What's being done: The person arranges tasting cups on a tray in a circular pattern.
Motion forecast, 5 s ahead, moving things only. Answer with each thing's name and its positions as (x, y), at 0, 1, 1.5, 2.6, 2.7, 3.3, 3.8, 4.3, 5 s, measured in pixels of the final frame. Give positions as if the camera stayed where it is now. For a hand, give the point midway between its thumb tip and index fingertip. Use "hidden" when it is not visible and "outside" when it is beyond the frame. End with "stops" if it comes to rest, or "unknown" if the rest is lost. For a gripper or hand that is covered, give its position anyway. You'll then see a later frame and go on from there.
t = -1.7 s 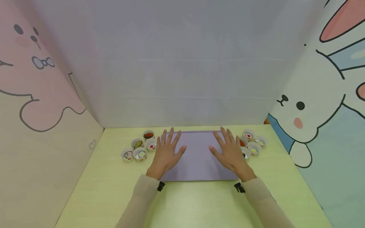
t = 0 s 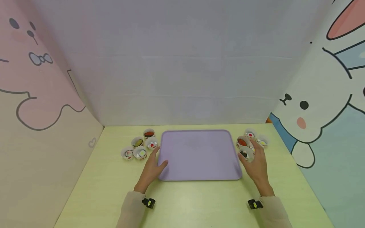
small white cup with dark pieces: (246, 154) (246, 154) (246, 154) (244, 153) (244, 153) (245, 154) (246, 154) (246, 149) (237, 138)
left hand: (162, 154) (157, 157) (157, 158) stops
right hand: (244, 147) (246, 152) (246, 151) (244, 152) (243, 152) (243, 153) (245, 153) (244, 148) (233, 137)

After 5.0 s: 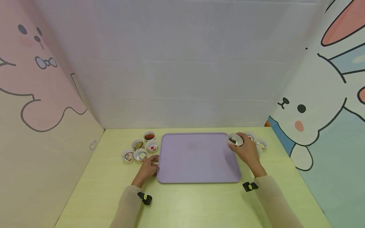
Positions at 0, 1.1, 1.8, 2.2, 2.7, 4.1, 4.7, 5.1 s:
small white cup with dark pieces: (236, 141) (206, 132) (198, 135) (196, 136) stops
right hand: (232, 139) (203, 132) (196, 135) (194, 135) (194, 135) (214, 132) (232, 136) (245, 140)

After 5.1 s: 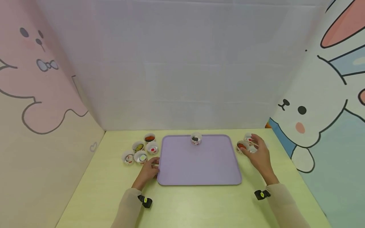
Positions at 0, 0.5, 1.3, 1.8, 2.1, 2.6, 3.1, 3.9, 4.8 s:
small white cup with yellow piece: (256, 153) (256, 153) (256, 153) (255, 153) (254, 154) (255, 155) (255, 149) (241, 140) (219, 139)
right hand: (246, 141) (258, 148) (259, 153) (254, 152) (252, 152) (254, 153) (253, 147) (239, 138) (217, 137)

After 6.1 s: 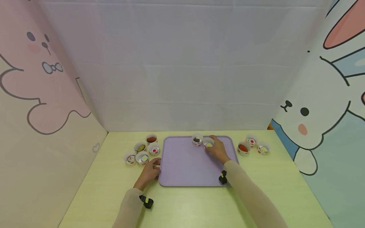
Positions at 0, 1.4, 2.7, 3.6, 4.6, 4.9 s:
right hand: (207, 143) (225, 138) (240, 142) (247, 145) (242, 146) (242, 147)

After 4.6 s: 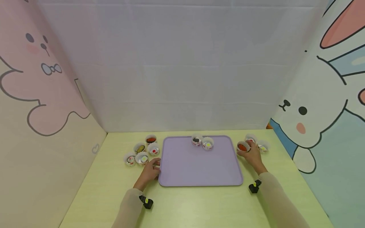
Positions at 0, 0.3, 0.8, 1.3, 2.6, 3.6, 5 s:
small white cup with red-orange filling: (243, 148) (243, 148) (242, 149) (242, 150) (239, 146) (223, 150) (217, 151)
right hand: (241, 146) (242, 147) (240, 148) (241, 149) (237, 145) (221, 150) (215, 151)

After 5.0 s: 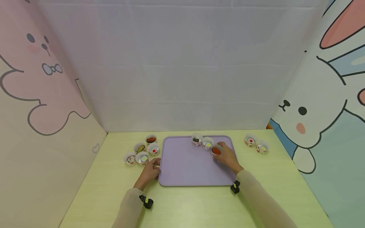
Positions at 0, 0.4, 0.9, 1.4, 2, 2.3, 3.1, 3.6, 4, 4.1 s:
right hand: (215, 150) (217, 147) (226, 143) (244, 138) (261, 136) (267, 136) (266, 141) (263, 143) stops

